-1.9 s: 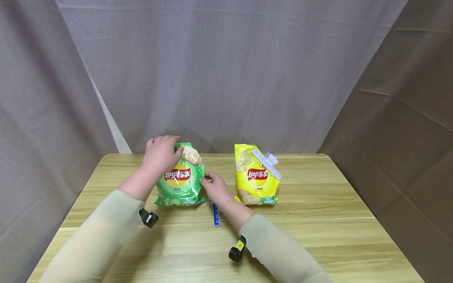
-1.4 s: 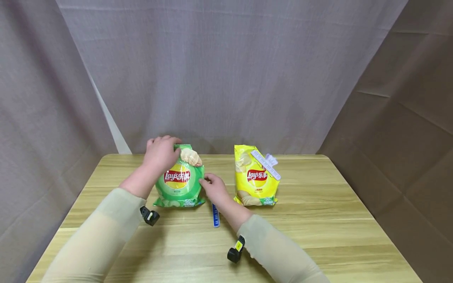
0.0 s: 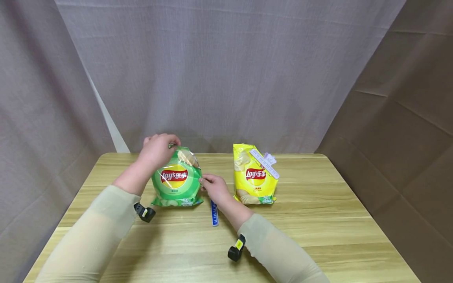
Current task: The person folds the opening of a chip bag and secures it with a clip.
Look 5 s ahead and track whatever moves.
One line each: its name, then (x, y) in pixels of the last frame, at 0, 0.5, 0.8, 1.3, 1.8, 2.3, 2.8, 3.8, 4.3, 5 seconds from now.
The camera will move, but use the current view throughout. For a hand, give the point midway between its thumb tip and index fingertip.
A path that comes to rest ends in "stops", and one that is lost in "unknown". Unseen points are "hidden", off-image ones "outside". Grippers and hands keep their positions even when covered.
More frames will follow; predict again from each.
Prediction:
right hand: (207, 177) (206, 179) (206, 179) (206, 180) (207, 178) (205, 179) (204, 178) (206, 178) (207, 178) (215, 188)

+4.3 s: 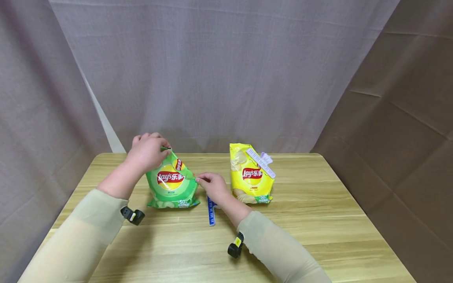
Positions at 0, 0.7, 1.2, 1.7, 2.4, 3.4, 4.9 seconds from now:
right hand: (204, 178) (211, 188) (215, 195) (218, 193) (218, 196) (218, 202) (215, 195)

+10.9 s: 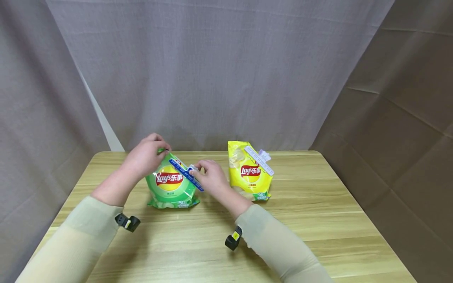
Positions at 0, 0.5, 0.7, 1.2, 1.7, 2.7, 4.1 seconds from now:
blue and white bag clip: (187, 175) (184, 172) (183, 171) (182, 171) (181, 171) (180, 167) (181, 164)
right hand: (200, 170) (198, 167) (197, 167) (194, 165) (192, 163) (192, 161) (196, 157)

